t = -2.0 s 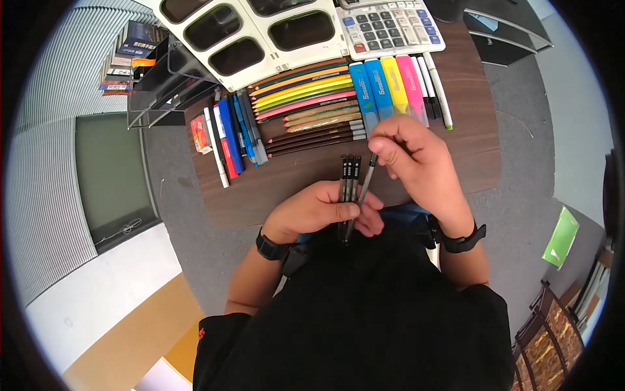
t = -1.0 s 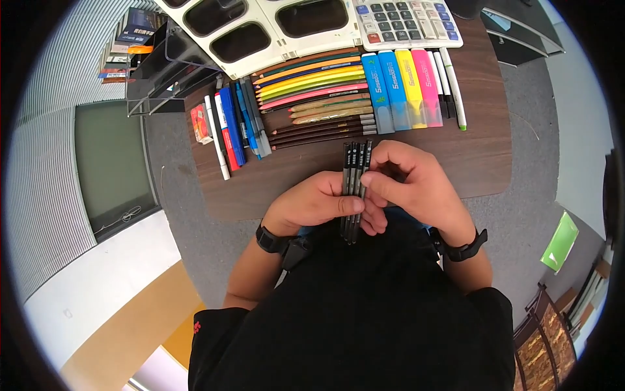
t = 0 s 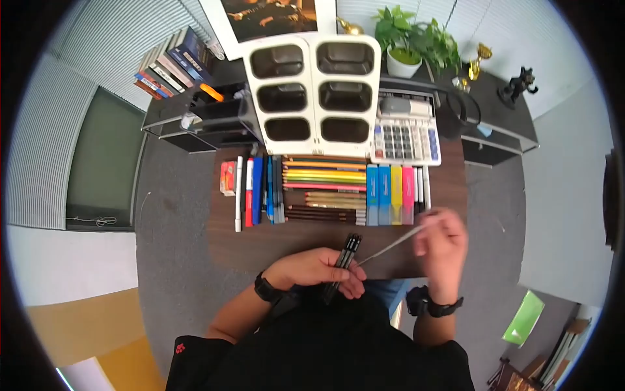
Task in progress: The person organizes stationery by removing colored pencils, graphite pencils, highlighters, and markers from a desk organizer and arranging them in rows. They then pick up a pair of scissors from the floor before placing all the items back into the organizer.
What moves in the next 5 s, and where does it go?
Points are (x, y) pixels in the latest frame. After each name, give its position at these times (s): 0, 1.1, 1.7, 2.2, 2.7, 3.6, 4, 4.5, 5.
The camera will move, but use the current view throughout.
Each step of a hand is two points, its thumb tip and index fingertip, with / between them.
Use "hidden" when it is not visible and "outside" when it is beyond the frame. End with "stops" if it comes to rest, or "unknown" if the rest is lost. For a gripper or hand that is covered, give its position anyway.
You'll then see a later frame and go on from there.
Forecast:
black pen: (395, 242) (321, 121) (317, 114) stops
black pen: (345, 266) (331, 249) (329, 236) (337, 247) (334, 244) (326, 116) (321, 116) stops
black pen: (341, 265) (328, 246) (326, 233) (334, 243) (332, 242) (335, 240) (335, 240) (340, 237) (360, 119)
black pen: (337, 264) (348, 248) (347, 237) (353, 245) (354, 246) (355, 243) (355, 243) (354, 245) (352, 240)
left hand: (348, 274)/(362, 279) (324, 268)/(334, 285) (328, 253)/(341, 269) (334, 261)/(349, 275) (331, 261)/(346, 276) (340, 257)/(349, 267) (342, 256)/(351, 267) (344, 257)/(354, 268) (338, 255)/(351, 267)
right hand: (428, 221)/(425, 221) (326, 129)/(319, 111) (347, 214)/(349, 198) (388, 229)/(395, 213) (362, 239)/(369, 229) (340, 134)/(332, 113) (329, 136)/(323, 110) (360, 228)/(368, 218) (382, 142)/(387, 127)

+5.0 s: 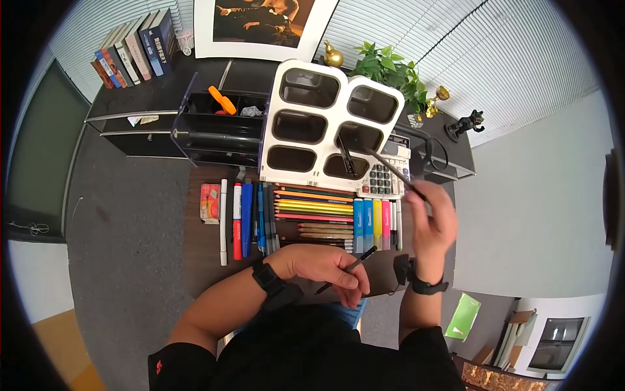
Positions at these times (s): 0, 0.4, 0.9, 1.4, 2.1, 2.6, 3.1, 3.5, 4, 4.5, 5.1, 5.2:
black pen: (394, 172) (355, 157) (353, 156) (352, 153) (352, 153) hidden hidden hidden hidden hidden hidden hidden
black pen: (350, 268) (349, 267) (347, 269) (351, 274) (358, 153) (355, 155) (355, 155) (355, 155) (355, 155) (355, 155) (355, 155) hidden
left hand: (358, 284)/(364, 292) (357, 285)/(362, 294) (355, 287)/(362, 295) (356, 290)/(361, 297) (349, 302)/(356, 302) (349, 303)/(356, 303) (337, 326)/(332, 325) (338, 327)/(331, 325) (337, 326)/(331, 325) (338, 325)/(332, 322) (339, 325)/(332, 323) (342, 323)/(338, 321)
right hand: (408, 194)/(419, 184) (357, 174)/(362, 159) (353, 179)/(358, 160) (372, 270)/(370, 255) (365, 176)/(369, 164) (367, 184)/(371, 164) (353, 257)/(356, 244) (342, 259)/(347, 249) (349, 277)/(352, 270) (351, 287)/(352, 279) (354, 285)/(354, 274) (366, 286)/(366, 276)

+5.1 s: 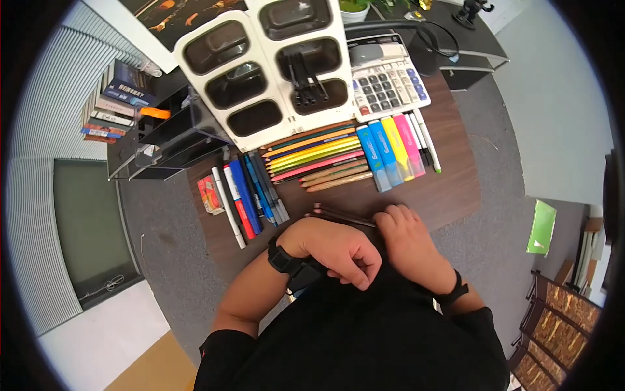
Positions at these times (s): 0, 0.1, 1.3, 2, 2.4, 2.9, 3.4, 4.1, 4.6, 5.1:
dark brown pencil with gray end: hidden hidden (360, 167) (297, 120) (294, 123) (294, 123) (294, 123) (294, 123) (301, 123) (304, 124)
dark brown pencil with gray end: hidden hidden (341, 198) (350, 230) (335, 210) (331, 195) (364, 196) (316, 115) (311, 122) (312, 123)
dark brown pencil with gray end: hidden hidden (337, 203) (345, 230) (331, 213) (328, 201) (348, 207) (337, 222) stops
dark brown pencil with gray end: hidden hidden (332, 205) (340, 231) (326, 214) (324, 204) (329, 208) (332, 224) stops
left hand: (364, 291)/(359, 288) (366, 288)/(366, 285) (355, 195)/(382, 203) (366, 253)/(374, 267) (352, 228)/(373, 237) (344, 187)/(365, 178) (348, 186)/(378, 193) (363, 231)/(365, 248) (364, 236)/(367, 249) (363, 238)/(366, 251)
right hand: (384, 233)/(381, 220) (396, 233)/(392, 220) (417, 193)/(417, 199) (314, 131)/(324, 137) (358, 169)/(361, 170) (373, 235)/(383, 226) (405, 225)/(408, 225) (323, 132)/(331, 144) (315, 119)/(306, 128) (318, 126)/(311, 132)

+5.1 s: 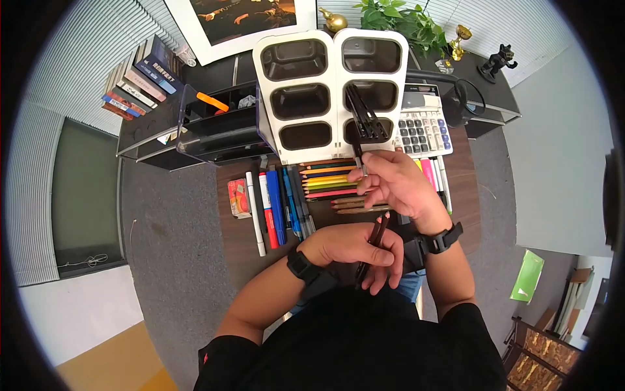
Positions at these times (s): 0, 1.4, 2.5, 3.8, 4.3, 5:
dark brown pencil with gray end: (375, 246) (393, 164) (363, 156) (367, 154) stops
left hand: (396, 259)/(393, 272) (397, 271)/(407, 275) (395, 278)/(406, 280) stops
right hand: (367, 157)/(356, 161) (410, 186)/(410, 187) (371, 168)/(370, 155) (373, 154)/(357, 168) (371, 158)/(362, 167) (371, 155)/(365, 165)

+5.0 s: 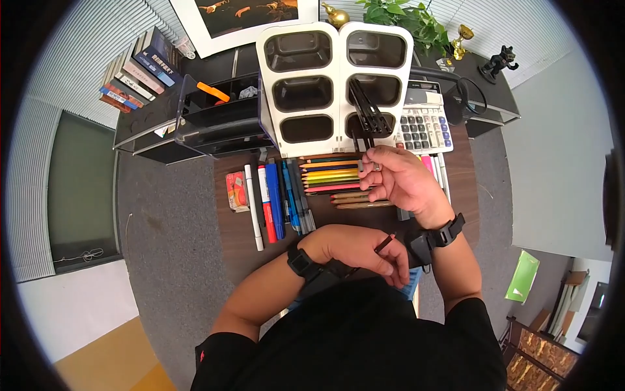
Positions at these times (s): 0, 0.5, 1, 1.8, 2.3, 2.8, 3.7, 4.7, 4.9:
dark brown pencil with gray end: (371, 254) (372, 255) (372, 256) (372, 256) (372, 255) (380, 248) (402, 173) (371, 145) (374, 147)
left hand: (392, 275)/(404, 279) (393, 277)/(405, 280) (393, 278)/(404, 281) (393, 278)/(405, 280) (395, 276)/(404, 280) (402, 262)/(405, 272) (399, 271)/(401, 271) (395, 277)/(396, 279) (395, 278)/(397, 280)
right hand: (373, 150)/(366, 159) (370, 151)/(371, 167) (366, 144)/(367, 166) (364, 152)/(355, 159) (383, 151)/(367, 164) (394, 236)/(393, 227) (412, 178)/(402, 187) (387, 139)/(368, 142) (390, 148)/(371, 152)

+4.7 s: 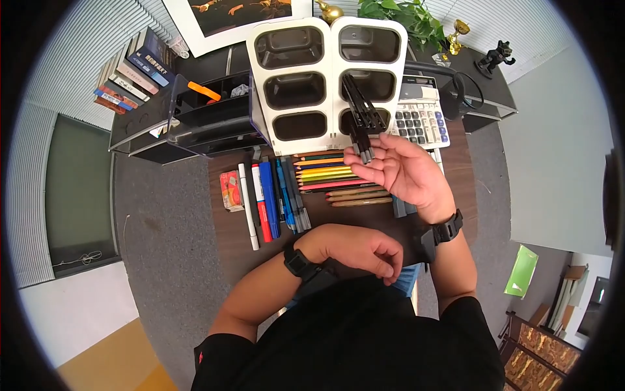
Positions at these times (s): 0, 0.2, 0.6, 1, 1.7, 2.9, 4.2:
bunch of tan wooden pencils: (359, 197) (359, 197) (359, 197) (359, 197) (358, 196) (368, 213) (407, 106)
left hand: (392, 275)/(393, 277) (392, 276)/(394, 278) (391, 275)/(395, 276) (392, 273)/(394, 276) (390, 280)/(391, 282) (389, 285)/(389, 287) (398, 258)/(416, 252)
right hand: (382, 135)/(362, 139) (385, 144)/(365, 148) (407, 143)/(400, 114) (379, 137)/(375, 111) (385, 205)/(382, 184) (386, 227)/(388, 217) (425, 138)/(411, 162)

